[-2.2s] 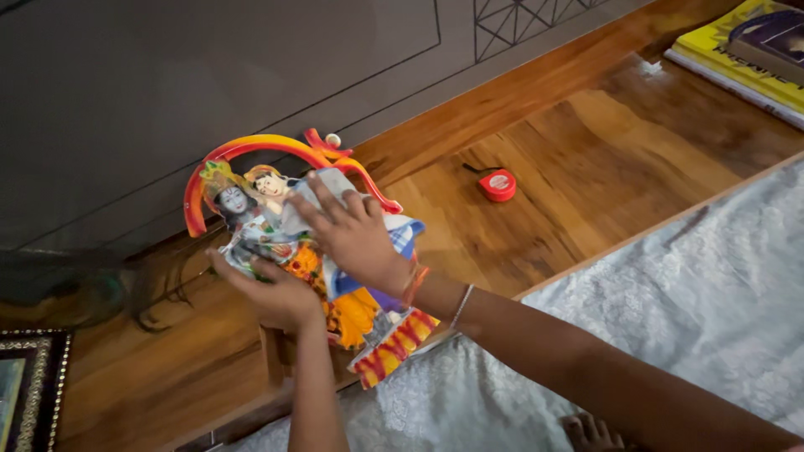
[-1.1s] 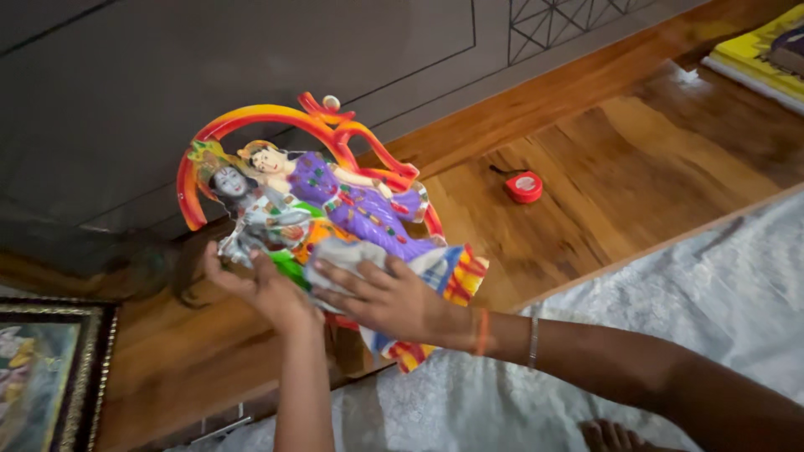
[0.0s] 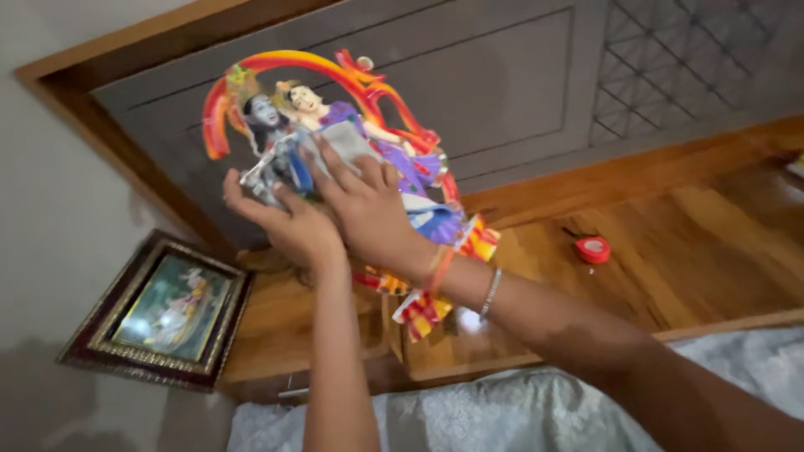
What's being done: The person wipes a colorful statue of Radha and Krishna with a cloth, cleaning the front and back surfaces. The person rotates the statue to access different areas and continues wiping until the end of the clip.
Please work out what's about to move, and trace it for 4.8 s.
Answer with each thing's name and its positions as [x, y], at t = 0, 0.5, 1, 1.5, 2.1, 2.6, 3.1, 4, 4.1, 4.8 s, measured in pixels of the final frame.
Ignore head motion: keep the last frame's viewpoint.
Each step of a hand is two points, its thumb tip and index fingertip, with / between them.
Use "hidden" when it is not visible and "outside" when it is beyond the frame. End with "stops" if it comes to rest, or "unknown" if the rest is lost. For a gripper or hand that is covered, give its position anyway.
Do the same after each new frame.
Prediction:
colorful Radha Krishna statue: [337, 182] [336, 192] [312, 179] [289, 197] [304, 183] [301, 167] [304, 159] [244, 153] [235, 158] [231, 157]
white and blue cloth: [362, 169] [357, 182] [371, 178] [365, 204] [399, 173] [408, 193] [411, 129] [333, 220] [327, 226] [325, 165]
left hand: [274, 190]/[232, 176] [266, 200]/[225, 191] [251, 212]/[207, 210] [223, 235]/[179, 235] [229, 219]/[186, 214] [223, 197]/[154, 215] [275, 200]/[302, 217] [219, 219]/[246, 199] [209, 223]/[237, 196] [215, 231]/[233, 208]
right hand: [316, 210]/[304, 161] [322, 218]/[295, 186] [355, 210]/[337, 177] [353, 237]/[336, 200] [359, 211]/[369, 167] [389, 126]/[400, 153] [388, 115]/[388, 96] [323, 274]/[286, 244] [320, 272]/[281, 243] [300, 194]/[298, 133]

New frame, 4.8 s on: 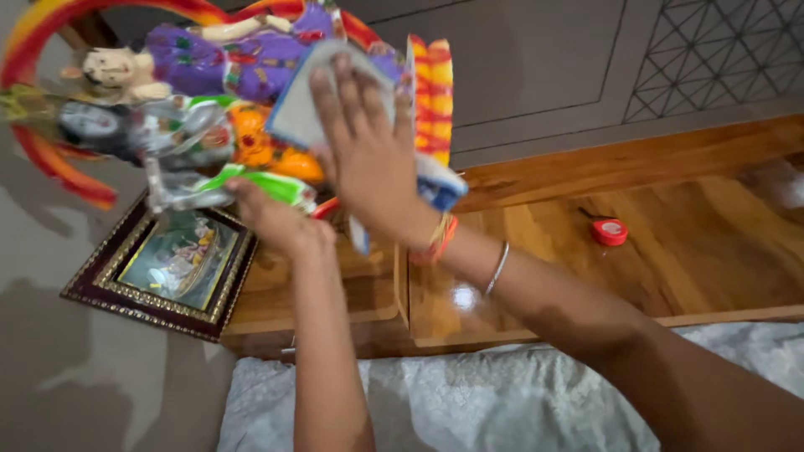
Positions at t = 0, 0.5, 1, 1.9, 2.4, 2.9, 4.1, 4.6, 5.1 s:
colorful Radha Krishna statue: [245, 105] [304, 123] [248, 119] [228, 88] [178, 102] [268, 99] [277, 103] [332, 132] [355, 152]
white and blue cloth: [345, 119] [388, 111] [427, 157] [375, 178] [361, 149] [368, 155] [389, 123] [438, 133] [452, 147]
left hand: [225, 182]/[244, 161] [273, 183]/[294, 167] [218, 179]/[236, 165] [251, 189]/[278, 175] [218, 201]/[253, 149] [286, 189]/[312, 155] [266, 200]/[291, 171] [266, 197]/[250, 173] [268, 157]/[274, 140]
right hand: [316, 148]/[320, 80] [328, 126]/[341, 57] [380, 105]/[416, 114] [354, 211]/[370, 194] [322, 192]/[313, 130] [307, 176]/[299, 108] [388, 64]/[402, 59] [440, 59]/[437, 97] [452, 72]/[454, 94]

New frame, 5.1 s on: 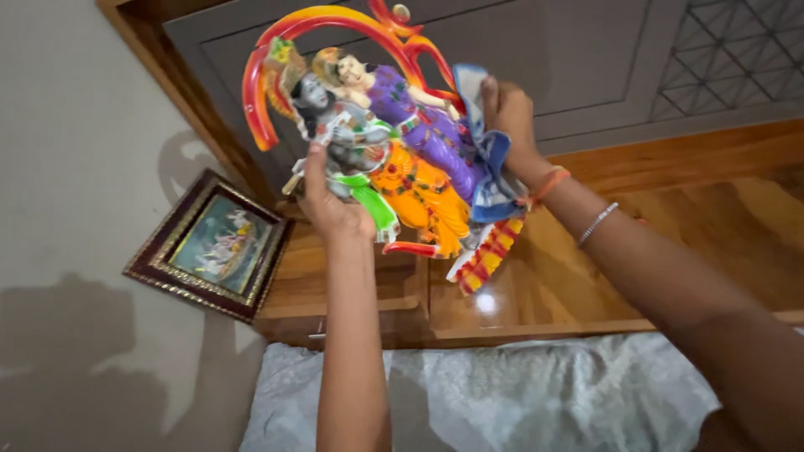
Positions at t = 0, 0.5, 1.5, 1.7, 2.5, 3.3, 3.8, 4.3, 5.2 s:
colorful Radha Krishna statue: [393, 148] [469, 207] [445, 223] [428, 212] [432, 205] [427, 201] [410, 208] [420, 202] [429, 181]
white and blue cloth: [485, 148] [490, 104] [476, 151] [470, 167] [478, 137] [499, 102] [519, 111] [450, 108] [486, 103]
left hand: [315, 147]/[320, 133] [435, 162]/[392, 136] [430, 172]/[403, 141] [388, 157]/[358, 140] [376, 158]/[352, 154] [369, 153]/[343, 153] [358, 150]/[332, 153] [347, 161]/[327, 171] [352, 158]/[333, 167]
right hand: [489, 76]/[489, 98] [416, 113]/[422, 94] [448, 113]/[454, 108] [468, 111]/[473, 103] [468, 84]/[473, 77] [518, 51]/[515, 39] [576, 64]/[564, 61] [457, 118]/[470, 84] [507, 49]/[482, 77]

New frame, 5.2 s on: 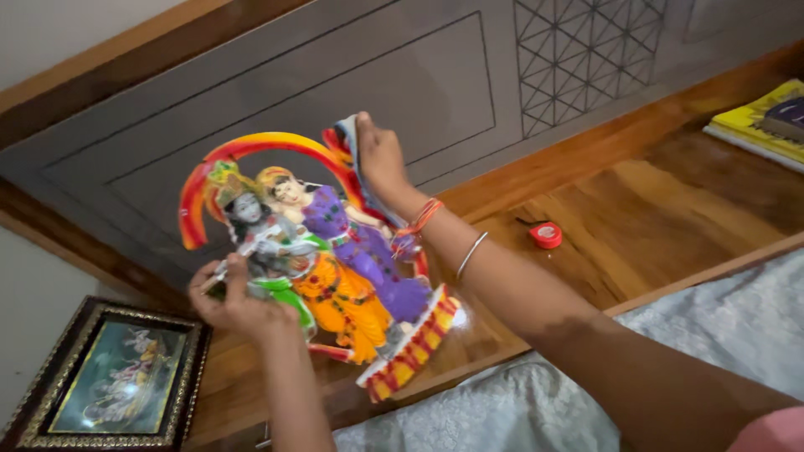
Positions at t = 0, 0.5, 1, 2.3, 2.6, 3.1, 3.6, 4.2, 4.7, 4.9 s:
colorful Radha Krishna statue: [323, 254] [306, 253] [281, 243] [308, 217] [248, 215] [250, 194] [232, 171] [177, 200] [128, 221] [134, 220]
white and blue cloth: [358, 163] [344, 158] [349, 144] [374, 126] [404, 135] [369, 167] [398, 153] [347, 192] [306, 180] [312, 210]
left hand: [231, 256]/[213, 272] [210, 267]/[199, 285] [174, 280]/[173, 296] [266, 248]/[255, 260] [214, 262]/[212, 267] [227, 249]/[243, 245] [303, 251]/[292, 230] [269, 249]/[262, 236] [253, 250]/[238, 240] [239, 260]/[231, 250]
right hand: [359, 113]/[347, 140] [347, 165]/[363, 183] [344, 166]/[336, 146] [387, 119]/[382, 142] [412, 116]/[398, 131] [368, 136]/[374, 167] [429, 101]/[394, 118] [325, 206]/[329, 163] [297, 202]/[301, 174] [303, 247]/[298, 220]

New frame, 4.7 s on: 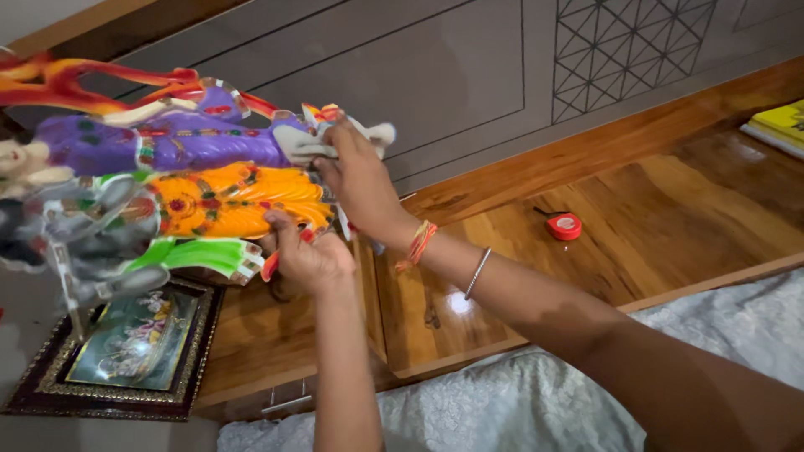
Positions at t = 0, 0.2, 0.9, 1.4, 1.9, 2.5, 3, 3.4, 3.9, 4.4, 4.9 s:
colorful Radha Krishna statue: [157, 173] [162, 173] [144, 195] [151, 190] [155, 182] [163, 165] [209, 147] [245, 183] [234, 156] [313, 138] [337, 148]
white and blue cloth: [329, 144] [333, 175] [316, 165] [323, 197] [349, 140] [364, 142] [395, 162] [399, 190] [375, 205] [296, 223] [329, 234]
left hand: [274, 211]/[260, 201] [260, 220]/[253, 210] [256, 216]/[247, 202] [239, 229]/[232, 213] [244, 221]/[241, 194] [251, 215]/[241, 189] [258, 199]/[273, 193] [209, 183]/[194, 176] [259, 225]/[200, 192] [285, 236]/[276, 203] [275, 248]/[310, 196]
right hand: [319, 166]/[325, 138] [322, 212]/[319, 184] [321, 168]/[327, 123] [323, 219]/[328, 167] [334, 114]/[331, 72] [364, 109]/[365, 65] [367, 128]/[356, 116] [388, 212]/[363, 193] [375, 181]/[364, 166] [261, 226]/[254, 130] [309, 234]/[284, 165]

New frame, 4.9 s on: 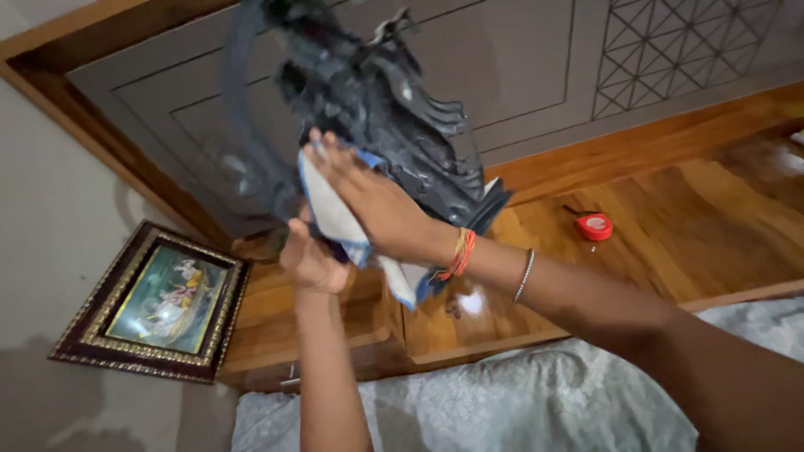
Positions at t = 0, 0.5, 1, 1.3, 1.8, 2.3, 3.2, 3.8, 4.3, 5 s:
colorful Radha Krishna statue: [364, 132] [399, 182] [427, 209] [426, 217] [436, 228] [421, 235] [413, 225] [413, 236] [413, 233] [408, 264]
white and blue cloth: [352, 216] [408, 192] [430, 149] [431, 166] [426, 155] [407, 172] [378, 168] [426, 170] [395, 187] [425, 201]
left hand: [298, 226]/[334, 178] [354, 202]/[362, 189] [381, 224]/[385, 210] [366, 226]/[379, 189] [382, 216]/[376, 180] [369, 225]/[362, 188] [370, 226]/[359, 187] [360, 232]/[364, 204] [360, 208]/[358, 147] [334, 219]/[349, 172]
right hand: [332, 215]/[313, 144] [421, 155]/[423, 136] [426, 87]/[436, 73] [432, 104]/[438, 95] [401, 135]/[403, 117] [387, 184]/[374, 134] [379, 192]/[360, 151] [438, 129]/[438, 114] [387, 182]/[386, 149] [428, 172]/[430, 143]

